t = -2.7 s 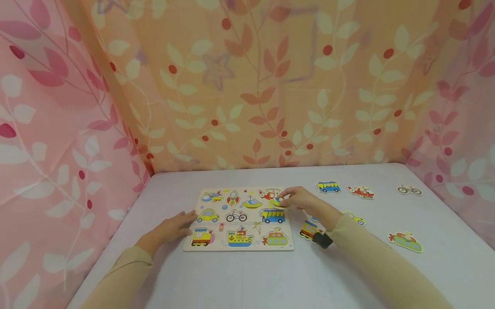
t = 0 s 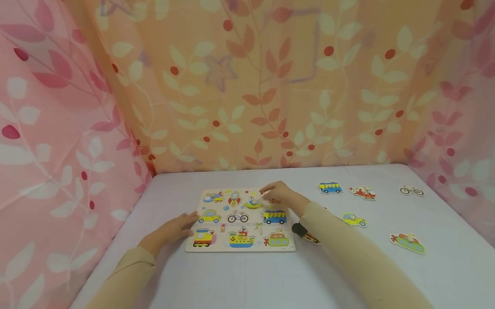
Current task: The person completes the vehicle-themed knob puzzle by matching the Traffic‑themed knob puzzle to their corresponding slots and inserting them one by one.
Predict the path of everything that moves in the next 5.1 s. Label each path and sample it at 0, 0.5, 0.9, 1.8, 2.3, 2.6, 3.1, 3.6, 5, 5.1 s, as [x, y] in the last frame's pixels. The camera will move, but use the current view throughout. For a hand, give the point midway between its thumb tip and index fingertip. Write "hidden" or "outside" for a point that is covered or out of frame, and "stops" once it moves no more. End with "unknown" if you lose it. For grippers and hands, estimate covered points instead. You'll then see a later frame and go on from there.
right hand: [261, 196] [285, 191] [303, 191] [333, 193] [347, 192] [355, 191] [368, 189] [368, 190] [359, 193] [357, 193]

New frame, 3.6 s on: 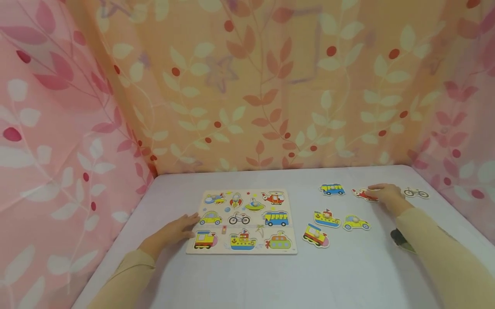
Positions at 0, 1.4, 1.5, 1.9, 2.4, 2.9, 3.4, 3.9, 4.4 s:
red helicopter puzzle piece: [367, 195] [362, 196] [360, 197] [350, 197] [337, 195] [324, 195] [311, 195] [303, 197] [295, 198]
right hand: [371, 192] [362, 195] [360, 195] [351, 196] [337, 195] [323, 195] [310, 195] [300, 196] [293, 197]

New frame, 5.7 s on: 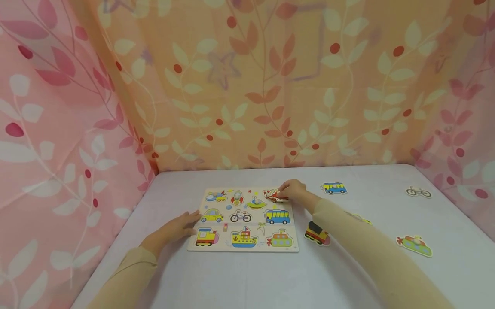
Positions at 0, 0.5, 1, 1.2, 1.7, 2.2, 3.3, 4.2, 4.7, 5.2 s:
right hand: [278, 194] [273, 196] [278, 193] [287, 190] [309, 191] [327, 201] [356, 219] [357, 222] [356, 221] [354, 216]

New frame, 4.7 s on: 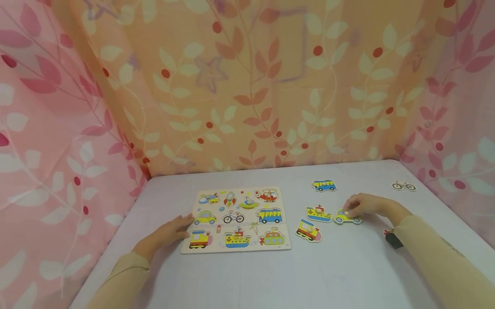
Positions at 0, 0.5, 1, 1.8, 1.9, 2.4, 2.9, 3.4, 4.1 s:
yellow car puzzle piece: [347, 217] [346, 211] [328, 205] [294, 202] [291, 203] [273, 205] [257, 207] [245, 209] [231, 213]
right hand: [346, 217] [343, 212] [327, 204] [293, 202] [289, 202] [272, 205] [257, 207] [245, 208] [230, 213]

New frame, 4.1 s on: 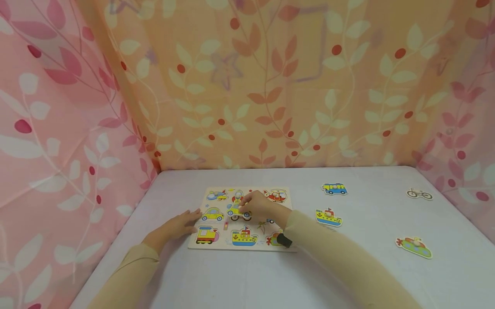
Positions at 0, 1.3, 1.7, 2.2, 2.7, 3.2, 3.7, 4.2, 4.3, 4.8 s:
yellow car puzzle piece: [238, 211] [213, 214] stops
right hand: [237, 211] [212, 216] [211, 215] [223, 210] [248, 206] [271, 205] [296, 206] [309, 205] [312, 205] [322, 206]

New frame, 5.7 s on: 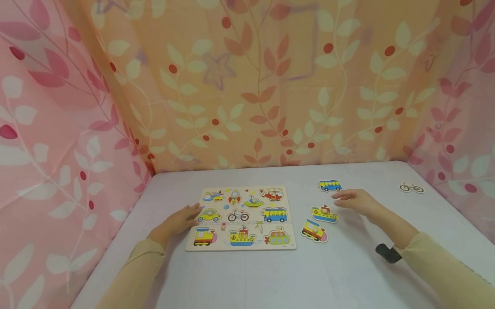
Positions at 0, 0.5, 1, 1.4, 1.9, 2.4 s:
right hand: [334, 202] [350, 202] [371, 201] [386, 200] [395, 192] [400, 187]

